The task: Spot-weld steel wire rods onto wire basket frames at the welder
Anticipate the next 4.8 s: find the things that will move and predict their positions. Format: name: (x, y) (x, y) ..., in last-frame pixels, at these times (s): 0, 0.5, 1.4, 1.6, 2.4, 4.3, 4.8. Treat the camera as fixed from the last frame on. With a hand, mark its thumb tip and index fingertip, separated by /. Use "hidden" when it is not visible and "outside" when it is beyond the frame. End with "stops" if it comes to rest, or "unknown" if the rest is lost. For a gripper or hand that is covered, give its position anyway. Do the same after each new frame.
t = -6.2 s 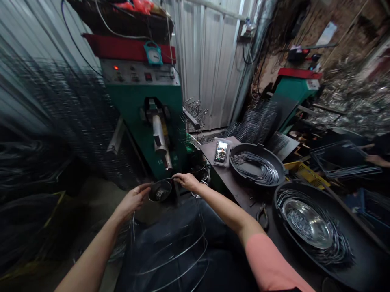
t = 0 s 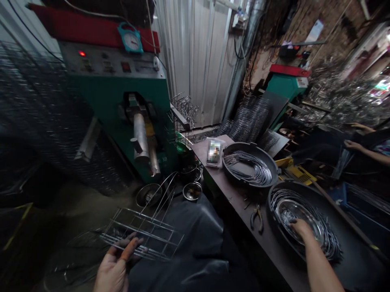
wire basket frame with loop handle: (145, 227) (142, 230) (139, 219) (134, 220) (137, 216) (130, 229) (140, 236)
short steel wire piece: hidden hidden (172, 184) (165, 184) (158, 178) hidden hidden
left hand: (139, 244)/(129, 243) (137, 245)/(130, 244) (134, 234)/(133, 233) (132, 234)/(132, 233) (131, 230)/(134, 231) unknown
right hand: (293, 222)/(292, 223) (217, 206)/(217, 207) (171, 185)/(173, 189) (166, 184)/(170, 189) (159, 178)/(160, 183) (156, 223)/(156, 229) (164, 221)/(161, 228)

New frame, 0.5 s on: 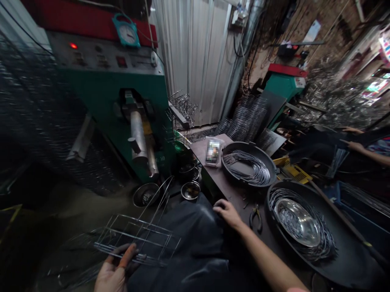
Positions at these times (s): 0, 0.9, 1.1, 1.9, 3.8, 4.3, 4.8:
wire basket frame with loop handle: (141, 233) (139, 222) (133, 223) (136, 219) (129, 233) (140, 240) hidden
short steel wire piece: hidden (172, 185) (165, 185) (157, 179) hidden hidden hidden
left hand: (136, 249)/(129, 247) (133, 238)/(132, 237) (131, 237)/(131, 236) (130, 234)/(133, 234) unknown
right hand: (217, 207)/(217, 208) (171, 186)/(173, 190) (166, 185)/(169, 190) (158, 179)/(160, 183) (156, 226)/(156, 231) (164, 224)/(161, 231) (268, 199)/(266, 197)

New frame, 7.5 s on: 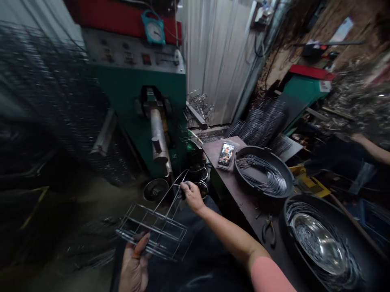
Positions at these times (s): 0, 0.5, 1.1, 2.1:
wire basket frame with loop handle: (155, 225) (152, 224) (151, 222) (145, 218)
short steel wire piece: (178, 185) (175, 181) (172, 179) hidden
left hand: (149, 238)/(144, 237) (142, 238)/(140, 236) (140, 234)/(138, 232) (140, 225)/(134, 229)
right hand: (181, 183)/(182, 190) (177, 180)/(179, 187) (173, 177)/(175, 183) (178, 212)/(176, 213)

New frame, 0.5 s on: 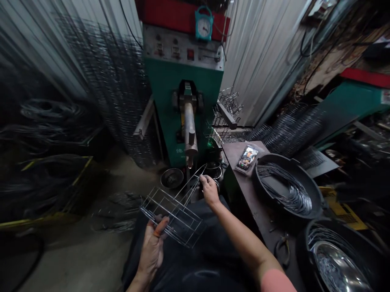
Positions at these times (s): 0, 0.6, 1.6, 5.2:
wire basket frame with loop handle: (174, 211) (172, 208) (168, 203) hidden
left hand: (164, 220)/(161, 218) (163, 217)/(160, 214) (163, 209)/(157, 211) (116, 236)/(120, 234)
right hand: (200, 175)/(200, 182) (196, 171)/(197, 177) (197, 206)/(194, 206) (142, 203)/(148, 195)

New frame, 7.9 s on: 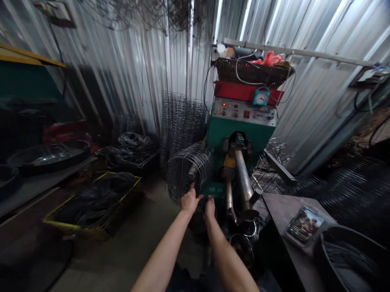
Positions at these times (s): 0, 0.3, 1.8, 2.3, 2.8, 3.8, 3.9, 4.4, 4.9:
round wire basket frame: hidden hidden outside outside outside outside (227, 289) (232, 260) (229, 253)
U-shaped wire handle rod: hidden hidden hidden hidden hidden (332, 287) (307, 277) (258, 237) (254, 228)
left hand: (203, 196)/(194, 185) (206, 200)/(196, 191) outside unknown

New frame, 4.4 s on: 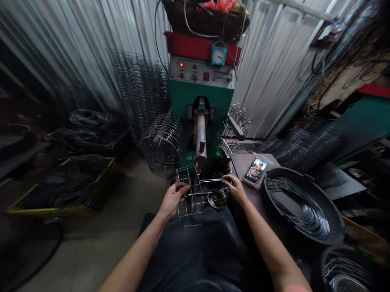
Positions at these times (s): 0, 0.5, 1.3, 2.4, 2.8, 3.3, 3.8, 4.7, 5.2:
round wire basket frame: (190, 195) (188, 192) (189, 192) (191, 189) (190, 187) (189, 184) (189, 183) (192, 233) (179, 215)
U-shaped wire handle rod: (214, 180) (213, 175) (212, 174) (211, 173) (210, 172) (209, 170) (209, 168) (226, 234) (206, 205)
left hand: (190, 186)/(187, 187) (190, 181)/(186, 183) (191, 179)/(187, 180) (192, 178)/(187, 179) (190, 175)/(186, 176) (191, 171)/(186, 173) (191, 172)/(186, 173) (178, 283)/(182, 255) (175, 211)/(173, 202)
right hand: (222, 180)/(221, 180) (219, 174)/(218, 175) (219, 173)/(218, 174) (215, 177)/(213, 178) (214, 175)/(212, 176) (214, 171)/(212, 172) (215, 171)/(213, 171) (208, 176)/(201, 188) (213, 203)/(211, 198)

